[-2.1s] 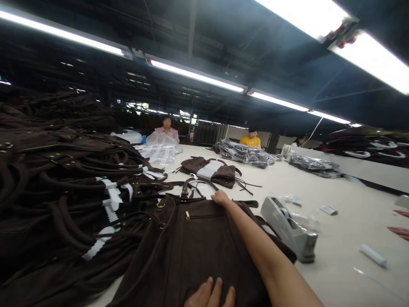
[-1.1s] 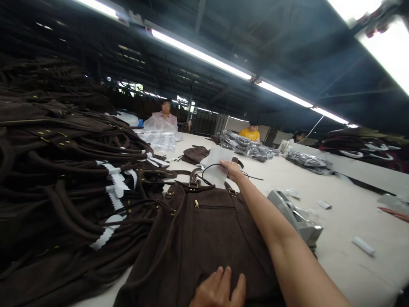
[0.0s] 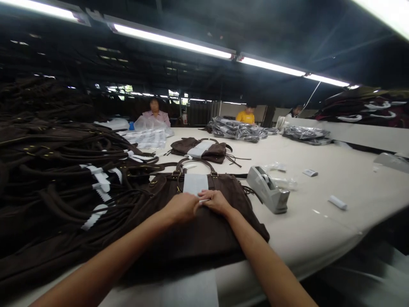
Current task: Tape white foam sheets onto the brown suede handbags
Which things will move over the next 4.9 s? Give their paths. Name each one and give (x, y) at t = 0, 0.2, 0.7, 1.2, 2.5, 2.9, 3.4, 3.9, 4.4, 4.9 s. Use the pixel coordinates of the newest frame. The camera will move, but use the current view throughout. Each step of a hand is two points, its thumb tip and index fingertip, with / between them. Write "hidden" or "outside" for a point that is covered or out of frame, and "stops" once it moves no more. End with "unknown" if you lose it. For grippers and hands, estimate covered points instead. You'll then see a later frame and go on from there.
white foam sheet: (196, 187) (196, 187) (196, 191) (178, 292) (195, 222) (196, 228) (191, 226) (193, 225) (198, 217) (196, 224)
left hand: (200, 205)/(195, 211) (200, 202)/(203, 193) (203, 209)/(205, 201) (198, 210)/(204, 202) (194, 205)/(199, 201) (176, 183)/(180, 184) (189, 178)/(194, 176) (190, 188)/(194, 186) (193, 209)/(190, 214) (190, 217)/(192, 223)
right hand: (199, 204)/(196, 201) (202, 204)/(195, 201) (234, 261)/(212, 250) (178, 304)/(170, 280) (197, 196)/(204, 198) (194, 199)/(196, 203) (200, 186)/(204, 191) (202, 185)/(206, 190) (209, 172)/(208, 179) (202, 186)/(204, 192)

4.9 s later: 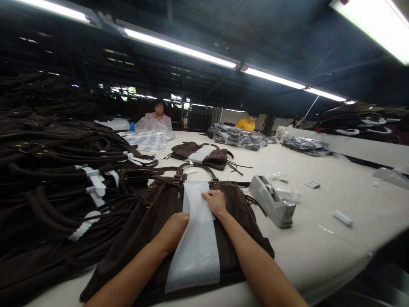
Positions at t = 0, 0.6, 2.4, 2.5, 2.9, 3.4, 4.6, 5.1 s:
white foam sheet: (197, 236) (194, 234) hidden (193, 214) (195, 214) (196, 216) (194, 224) (195, 225)
clear tape piece: hidden hidden hidden (288, 191) (280, 193) (296, 204) (197, 187) (196, 187)
left hand: (191, 229)/(193, 235) (187, 209)/(190, 210) unknown
right hand: (203, 194)/(205, 201) (200, 193)/(202, 195) (302, 210)/(298, 204) (296, 196)/(293, 196) (280, 194)/(282, 197) (298, 203)/(300, 211) (202, 182)/(202, 183) (200, 183)/(200, 186)

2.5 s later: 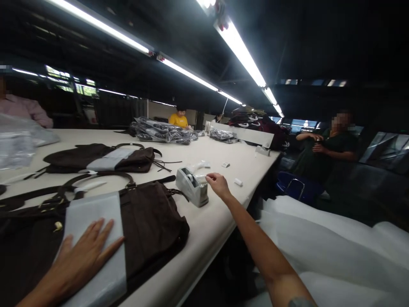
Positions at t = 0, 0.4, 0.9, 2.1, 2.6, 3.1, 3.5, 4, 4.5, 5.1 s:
white foam sheet: (96, 243) (99, 242) (100, 243) (92, 256) (94, 257) (96, 259) (95, 258) (101, 239) (102, 242) (100, 245)
clear tape piece: (201, 177) (197, 180) (206, 186) (101, 205) (101, 205) (103, 211) hidden hidden hidden hidden
clear tape piece: hidden hidden hidden hidden hidden hidden hidden hidden (201, 174) (212, 198)
left hand: (102, 253)/(122, 239) (101, 252)/(122, 236) (99, 253)/(122, 239) (117, 241)/(112, 222) unknown
right hand: (206, 179)/(205, 180) (197, 181)/(199, 183) (206, 185)/(209, 190) (109, 196)/(109, 197) (107, 198)/(108, 202) (101, 218)/(114, 213) (187, 172)/(190, 171) (198, 179)/(201, 184) (204, 174)/(206, 177) (213, 196)/(214, 203)

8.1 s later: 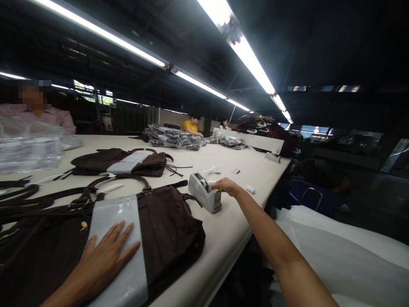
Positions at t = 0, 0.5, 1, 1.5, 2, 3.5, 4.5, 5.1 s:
white foam sheet: (118, 247) (120, 248) (115, 264) (113, 264) (114, 272) (115, 267) (116, 251) (109, 266)
clear tape piece: (210, 187) (220, 194) (210, 204) (101, 205) (106, 215) hidden hidden hidden
clear tape piece: hidden hidden hidden hidden hidden hidden (213, 182) (219, 201)
left hand: (125, 253)/(138, 240) (126, 253)/(137, 239) (137, 244)/(132, 227) (136, 245)/(132, 226) (136, 246)/(134, 223) (137, 246)/(134, 227) (132, 247)/(136, 228) (136, 246)/(134, 226)
right hand: (210, 185)/(212, 187) (220, 195)/(223, 200) (209, 201)/(210, 208) (104, 198)/(106, 200) (109, 208)/(113, 204) (162, 181)/(164, 172) (217, 184)/(218, 186) (223, 202)/(224, 208)

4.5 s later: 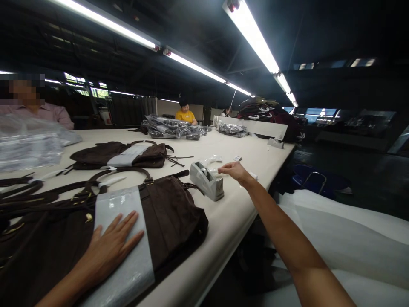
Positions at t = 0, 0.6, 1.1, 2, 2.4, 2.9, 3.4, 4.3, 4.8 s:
white foam sheet: (121, 239) (116, 252) (120, 257) (120, 262) (121, 259) (122, 242) (115, 253) (108, 254) (108, 254)
brown suede handbag: (112, 240) (112, 240) (112, 240) (112, 240) (112, 240) (112, 240) (112, 240) (112, 240) (117, 247)
clear tape piece: (213, 171) (220, 188) (149, 190) (103, 208) (104, 213) hidden hidden hidden hidden
left hand: (136, 235)/(139, 217) (139, 234)/(137, 216) (141, 234)/(138, 216) (139, 236)/(138, 212) (138, 236)/(138, 214) (137, 236)/(138, 216) (138, 239)/(142, 219) (85, 301)/(100, 260) outside
right hand: (217, 172)/(219, 174) (224, 189)/(225, 195) (149, 187)/(154, 190) (104, 202)/(107, 200) (102, 216)/(107, 215) (91, 221)/(101, 201) (114, 264)/(123, 234) (150, 272)/(139, 257) unknown

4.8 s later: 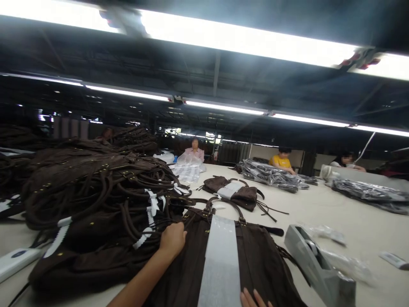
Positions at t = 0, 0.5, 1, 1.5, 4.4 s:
left hand: (185, 232)/(183, 233) (175, 231)/(172, 240) (184, 259)/(182, 249) (161, 270)/(169, 261) (159, 273)/(154, 265)

